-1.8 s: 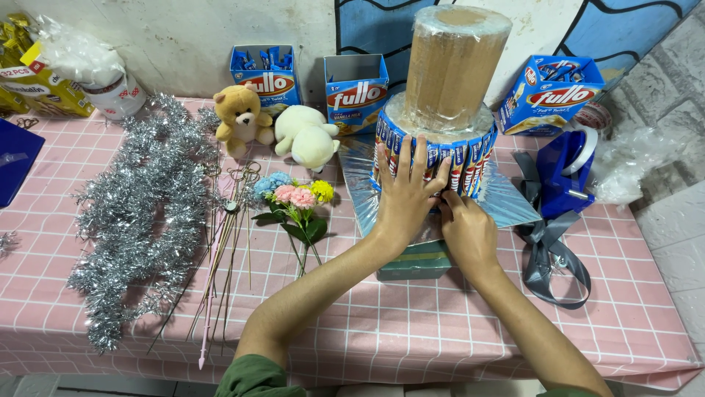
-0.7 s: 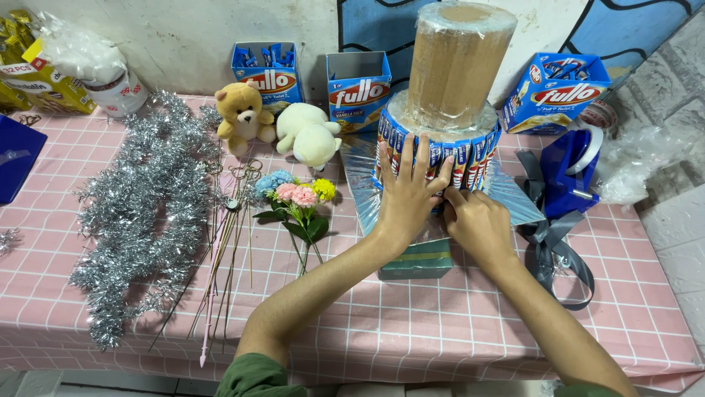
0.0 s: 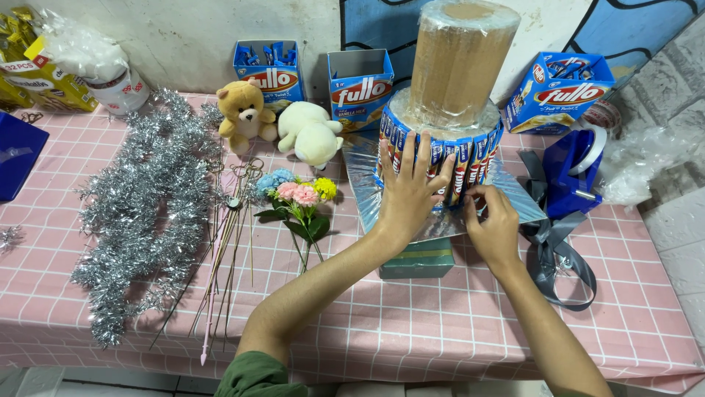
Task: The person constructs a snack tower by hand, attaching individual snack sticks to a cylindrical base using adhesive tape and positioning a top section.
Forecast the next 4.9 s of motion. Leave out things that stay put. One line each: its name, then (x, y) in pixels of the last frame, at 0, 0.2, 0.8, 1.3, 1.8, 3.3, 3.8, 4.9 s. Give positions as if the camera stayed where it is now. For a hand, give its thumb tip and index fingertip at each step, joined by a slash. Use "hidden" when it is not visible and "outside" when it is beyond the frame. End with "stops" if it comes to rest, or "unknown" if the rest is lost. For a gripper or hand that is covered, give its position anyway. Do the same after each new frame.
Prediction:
two-tier snack tower on silver board: (443, 130) (442, 131) (442, 133) (441, 133) (439, 134) (431, 152) (430, 155) (422, 166)
left hand: (439, 198)/(455, 155) (439, 199)/(455, 156) (434, 206)/(455, 155) (432, 205)/(445, 157) (391, 157)/(398, 123) (315, 230)/(368, 235) (287, 113)/(299, 111) outside
right hand: (468, 196)/(470, 195) (453, 203)/(456, 202) (484, 198)/(474, 193) (490, 202)/(472, 197) (459, 220)/(452, 213) (502, 176)/(482, 162) (441, 150)/(439, 151) (435, 161)/(432, 162)

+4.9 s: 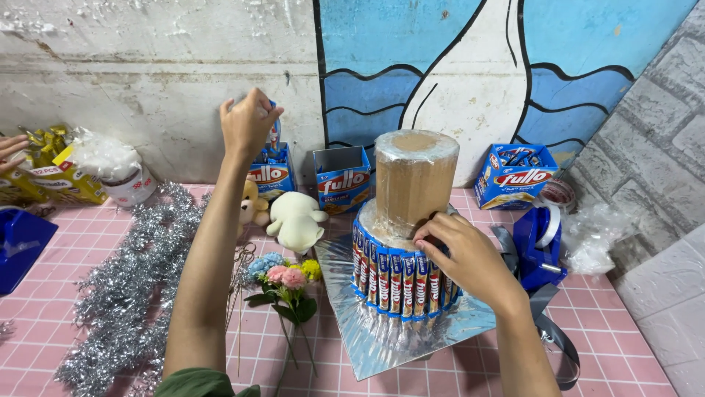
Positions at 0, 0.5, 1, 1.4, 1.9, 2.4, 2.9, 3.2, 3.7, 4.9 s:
two-tier snack tower on silver board: (408, 247) (408, 252) (415, 260) stops
blue Fullo snack stick: (273, 129) (378, 231) (438, 209) (424, 210) (420, 207) (419, 206) (419, 207) (418, 206) (420, 209) (421, 215)
left hand: (281, 111)/(266, 108) (393, 203)/(373, 186) (405, 222)/(394, 187) (421, 218)/(409, 180) (428, 227)/(429, 189) (426, 232)/(425, 188) (428, 233)/(424, 185) (425, 228)/(421, 183) (428, 234)/(424, 187) (428, 234)/(423, 190)
right hand: (418, 244)/(415, 244) (393, 258)/(392, 229) (429, 228)/(437, 223) (420, 228)/(426, 213) (418, 236)/(425, 228) (415, 242)/(425, 234) (428, 240)/(438, 239) (566, 221)/(560, 227) (544, 265)/(549, 266) (552, 286)/(551, 287)

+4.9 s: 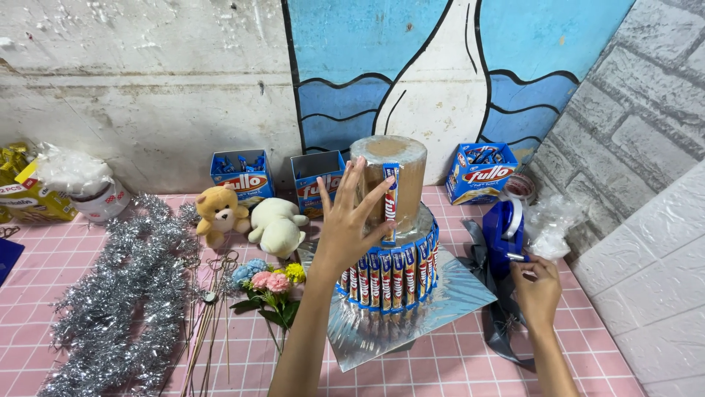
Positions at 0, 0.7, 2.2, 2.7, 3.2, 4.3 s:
right hand: (515, 265)/(515, 266) (422, 186)/(426, 139) (387, 164)/(392, 163) (388, 159)/(407, 133) (387, 163)/(402, 157) (384, 167)/(383, 158)

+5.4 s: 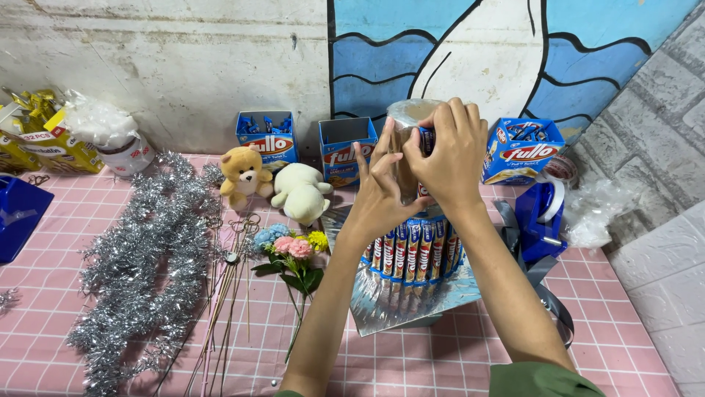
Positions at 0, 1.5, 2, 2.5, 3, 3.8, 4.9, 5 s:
right hand: (414, 132)/(428, 132) (479, 162)/(491, 125) (557, 225)/(560, 222) (551, 235)/(551, 236) (556, 241)/(556, 240) (516, 233)/(517, 228) (425, 213)/(430, 177) (424, 214)/(429, 177)

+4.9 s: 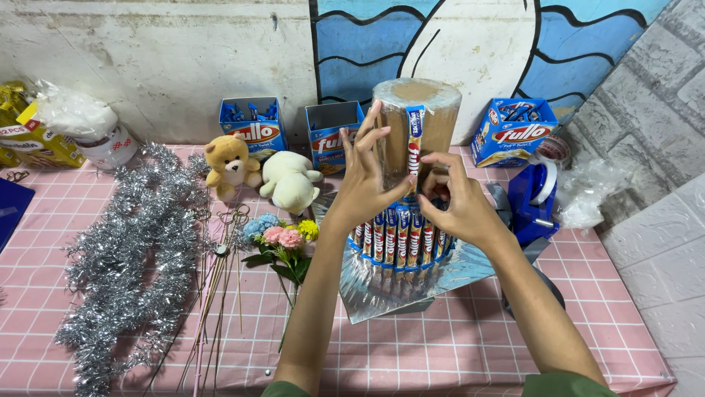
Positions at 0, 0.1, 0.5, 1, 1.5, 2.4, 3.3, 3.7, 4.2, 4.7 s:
left hand: (420, 177)/(392, 134) (419, 177)/(393, 134) (418, 175)/(393, 135) (413, 172)/(404, 137) (412, 175)/(396, 128) (414, 171)/(423, 98) stops
right hand: (418, 199)/(421, 161) (417, 199)/(420, 161) (423, 198)/(426, 168) (414, 195)/(429, 177) (416, 195)/(425, 179) (416, 183)/(429, 165) (414, 179)/(437, 175) (433, 177)/(449, 179) (502, 190)/(499, 188) (458, 279)/(450, 249)

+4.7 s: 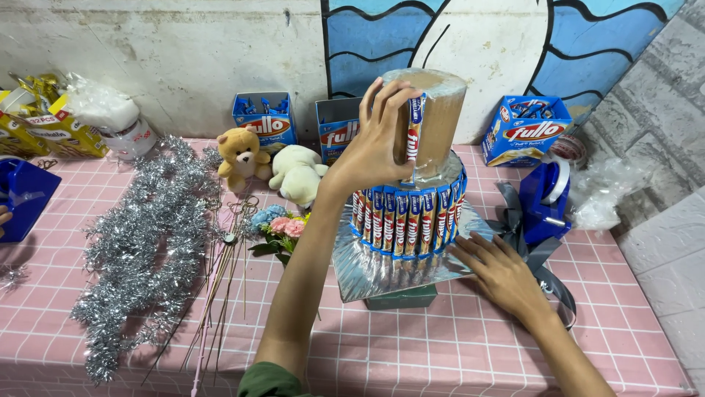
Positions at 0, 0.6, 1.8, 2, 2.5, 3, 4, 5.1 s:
two-tier snack tower on silver board: (412, 187) (416, 188) (412, 191) (413, 191) (424, 191) (425, 188) (423, 191) (428, 196)
blue Fullo snack stick: (413, 136) (414, 135) (410, 139) (411, 137) (427, 135) (418, 131) (420, 136) (421, 150)
left hand: (420, 162)/(417, 94) (422, 165)/(419, 96) (410, 169)/(414, 91) (411, 168)/(415, 90) (430, 171)/(434, 93) (427, 164)/(434, 89) (416, 166)/(431, 95) (291, 116)/(285, 108)
right hand: (460, 278)/(452, 247) (456, 291)/(447, 262) (417, 194)/(411, 187) (430, 200)/(421, 185) (473, 294)/(463, 275) (478, 290)/(443, 276) (444, 183)/(424, 186) (440, 200)/(424, 200)

